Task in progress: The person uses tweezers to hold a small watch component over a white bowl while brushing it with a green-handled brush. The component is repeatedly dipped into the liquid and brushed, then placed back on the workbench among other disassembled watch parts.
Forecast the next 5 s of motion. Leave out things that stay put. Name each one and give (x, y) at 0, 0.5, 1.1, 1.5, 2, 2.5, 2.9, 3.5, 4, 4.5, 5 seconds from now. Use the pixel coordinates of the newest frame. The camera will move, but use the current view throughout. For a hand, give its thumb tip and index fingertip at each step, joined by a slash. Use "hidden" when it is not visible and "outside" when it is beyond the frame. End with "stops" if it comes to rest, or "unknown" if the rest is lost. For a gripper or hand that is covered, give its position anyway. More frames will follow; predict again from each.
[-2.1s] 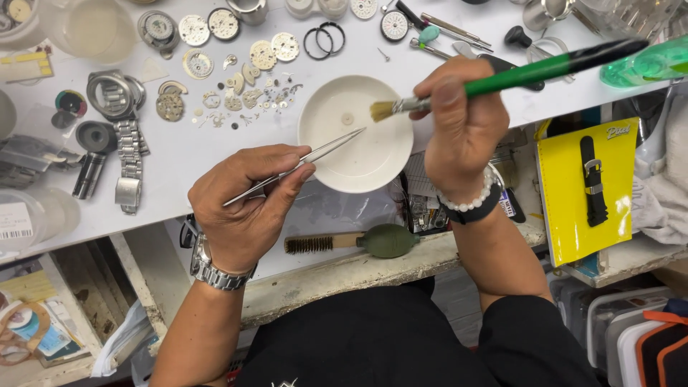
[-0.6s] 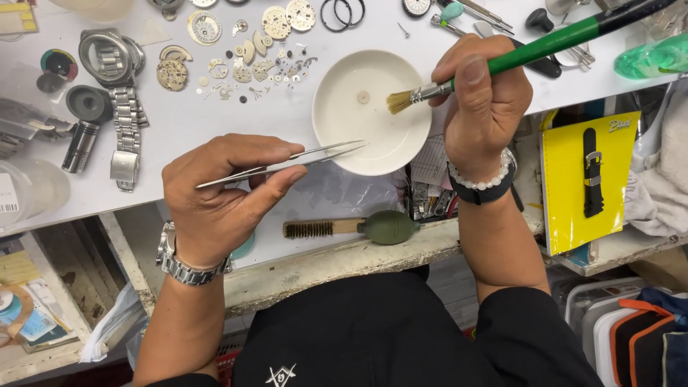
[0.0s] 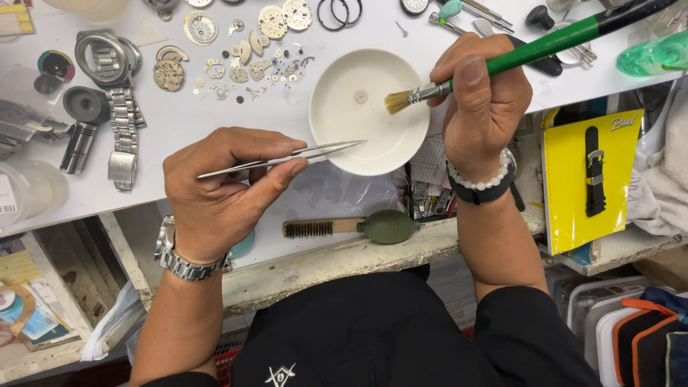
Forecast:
metal tweezers: (282, 159) (278, 138) (278, 140) (268, 141) (197, 120) (226, 141) (303, 135) (301, 145) (297, 142) (283, 144) (271, 160)
green-handled brush: (532, 51) (536, 52) (444, 108) (517, 51) (525, 35) (531, 48) (537, 52) (495, 80) (527, 37) (544, 33) (522, 50)
left hand: (304, 164)/(289, 145) (296, 142)/(278, 124) (296, 139)/(280, 128) (287, 141)/(265, 126) (215, 112)/(190, 106) (252, 142)/(225, 120) (322, 139)/(302, 122) (322, 144)/(307, 135) (315, 141)/(299, 131) (300, 143)/(280, 129) (292, 160)/(273, 142)
right hand: (476, 63)/(446, 75) (485, 58)/(452, 70) (382, 113)/(381, 114) (450, 60)/(434, 67) (474, 44)/(445, 58) (480, 50)/(447, 59) (486, 51)/(455, 58) (429, 85)/(416, 89) (462, 46)/(445, 58) (494, 38)/(459, 49) (460, 56)/(437, 64)

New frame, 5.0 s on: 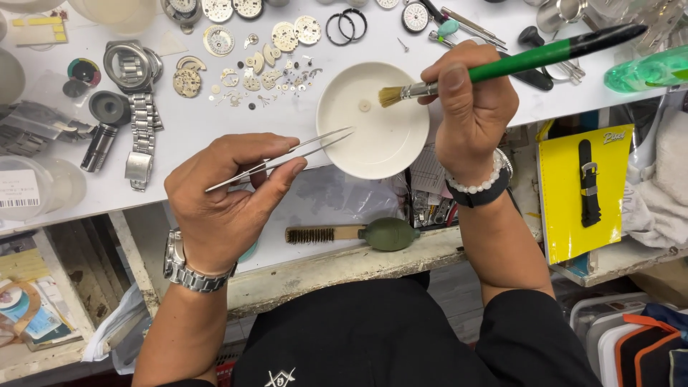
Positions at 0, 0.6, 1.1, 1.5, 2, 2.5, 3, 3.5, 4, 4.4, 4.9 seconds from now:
metal tweezers: (279, 160) (284, 160) (286, 160) (297, 156) (302, 149) (263, 141) (219, 127) (305, 138) (324, 135) (326, 135) (318, 147)
green-handled brush: (512, 63) (513, 66) (512, 67) (505, 72) (449, 85) (513, 47) (513, 48) (528, 47) (528, 53) (528, 54) (538, 51)
left hand: (299, 161)/(282, 144) (302, 160)/(286, 149) (303, 159)/(288, 150) (315, 153)/(303, 145) (321, 146)/(310, 136) (285, 131)/(265, 125) (235, 120)/(213, 115) (324, 141)/(305, 123) (340, 137)/(323, 122) (341, 136)/(327, 124) (335, 149)/(318, 136)
right hand: (456, 68)/(436, 75) (458, 70)/(434, 78) (458, 70)/(436, 75) (449, 77)/(430, 83) (397, 95)/(400, 98) (475, 47)/(441, 68) (472, 54)/(443, 66) (488, 51)/(454, 59) (491, 54)/(458, 62) (491, 53)/(455, 64) (498, 52)/(461, 63)

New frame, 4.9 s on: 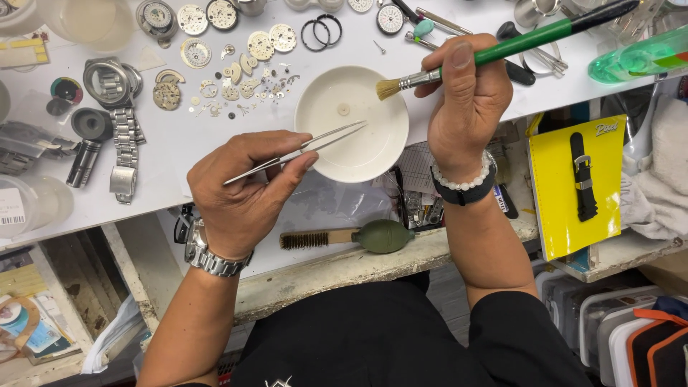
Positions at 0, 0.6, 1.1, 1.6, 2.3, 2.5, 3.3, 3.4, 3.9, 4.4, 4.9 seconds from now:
metal tweezers: (296, 153) (302, 142) (299, 142) (296, 143) (298, 145) (289, 157) (272, 169) (273, 168) (272, 163) (285, 154) (287, 152)
green-handled brush: (507, 47) (516, 48) (515, 49) (513, 49) (513, 49) (509, 55) (404, 101) (437, 78) (500, 42) (506, 45) (507, 47)
left hand: (313, 154)/(295, 142) (323, 144)/(301, 132) (318, 142)/(299, 134) (314, 143)/(292, 131) (317, 144)/(296, 136) (308, 158)/(288, 149) (292, 166)/(273, 158) (293, 166)/(275, 158) (293, 168)/(267, 150) (306, 158)/(282, 142) (307, 153)/(285, 144)
right hand: (467, 50)/(435, 63) (473, 47)/(441, 64) (471, 46)/(439, 64) (472, 48)/(443, 61) (472, 49)/(441, 63) (464, 55)/(437, 68) (348, 113)/(364, 119) (375, 90)/(378, 98) (468, 46)/(433, 68) (467, 48)/(436, 66) (465, 51)/(434, 68)

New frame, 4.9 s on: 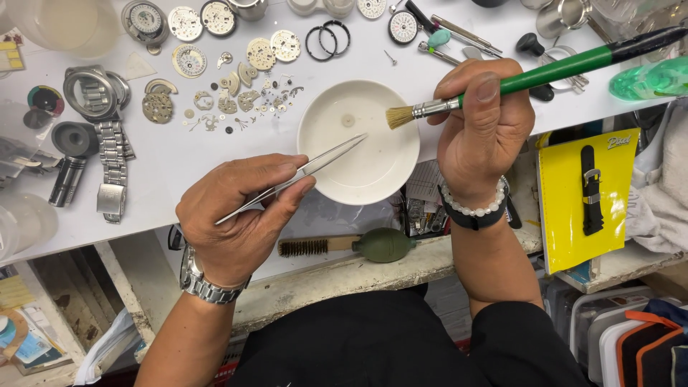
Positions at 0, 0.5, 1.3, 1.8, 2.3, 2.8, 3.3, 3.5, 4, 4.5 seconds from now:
metal tweezers: (291, 178) (293, 178) (298, 180) (304, 183) (307, 184) (284, 185) (264, 168) (264, 175) (265, 168) (261, 162)
green-handled brush: (537, 76) (536, 77) (541, 79) (539, 78) (539, 79) (541, 82) (502, 159) (536, 121) (512, 141) (452, 167)
left hand: (313, 178)/(289, 170) (313, 175)/(293, 169) (311, 180)/(297, 178) (312, 185)/(305, 185) (315, 185)/(309, 184) (304, 187)/(281, 174) (283, 156)/(267, 162) (282, 167)/(268, 165) (281, 160)/(264, 159) (282, 151)/(265, 158)
right hand: (491, 79)/(453, 90) (490, 81)/(454, 91) (498, 79)/(457, 88) (495, 80)/(456, 88) (496, 80)/(455, 88) (496, 81)/(458, 89) (429, 152)/(415, 149) (471, 118)/(446, 121) (445, 135)/(427, 134) (388, 163)/(382, 162)

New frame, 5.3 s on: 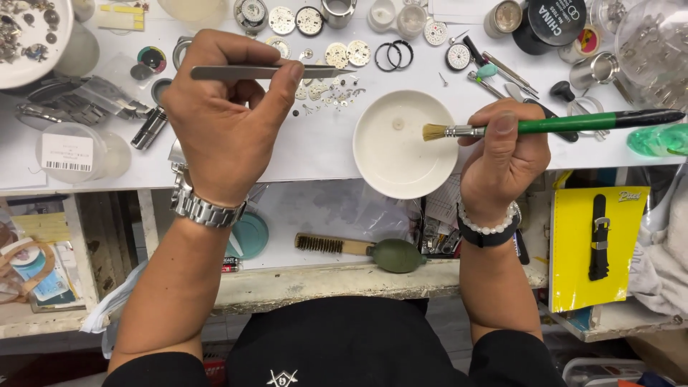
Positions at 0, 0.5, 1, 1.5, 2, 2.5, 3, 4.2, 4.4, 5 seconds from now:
metal tweezers: (273, 72) (267, 73) (345, 152) (345, 159) (350, 164) stops
green-handled brush: (554, 125) (556, 125) (563, 136) stops
left hand: (295, 60)/(272, 60) (291, 62)/(264, 62) (363, 162)/(345, 136) (359, 168)/(346, 149) (365, 173)/(352, 154) stops
right hand: (512, 114)/(483, 122) (512, 115)/(485, 121) (530, 120)/(501, 117) (509, 117)/(486, 118) (512, 119)/(488, 118) (514, 119)/(489, 118) stops

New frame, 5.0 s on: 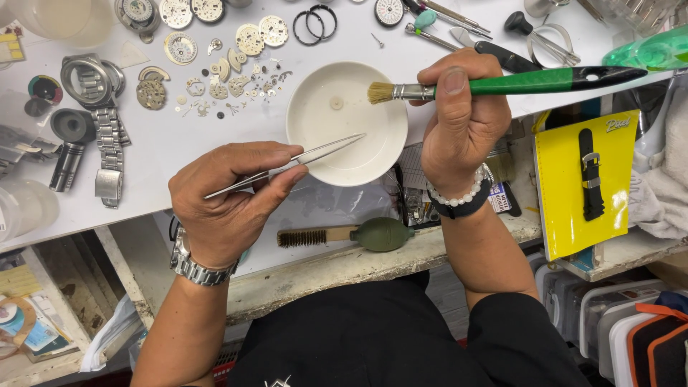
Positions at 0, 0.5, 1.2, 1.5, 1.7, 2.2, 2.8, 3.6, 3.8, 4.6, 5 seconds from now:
metal tweezers: (285, 164) (284, 166) (285, 165) (286, 167) (265, 163) (268, 162) (264, 163) (190, 142) (187, 131) (279, 184) (293, 187)
green-handled brush: (507, 84) (507, 84) (507, 84) (507, 84) (506, 85) (500, 90) (418, 108) (492, 54) (477, 66) (450, 76) (439, 51)
small round watch gear: (337, 103) (337, 103) (337, 103) (337, 103) (337, 103) (337, 103) (337, 103) (337, 103) (337, 103) (344, 115) (346, 116)
left hand: (303, 168)/(283, 154) (302, 169)/(282, 154) (304, 169)/(284, 155) (304, 168)/(285, 156) (283, 165)/(259, 151) (290, 166)/(266, 149) (287, 163)/(268, 153) (207, 136)/(177, 130) (206, 125)/(180, 120) (292, 189)/(282, 180) (293, 195)/(295, 193)
right hand: (458, 75)/(432, 79) (458, 75)/(432, 79) (458, 75)/(431, 79) (459, 76)/(432, 80) (457, 77)/(430, 81) (444, 83)/(426, 86) (358, 116)/(362, 123) (445, 56)/(423, 71) (425, 65)/(409, 73) (387, 80)/(376, 85) (377, 68)/(370, 80)

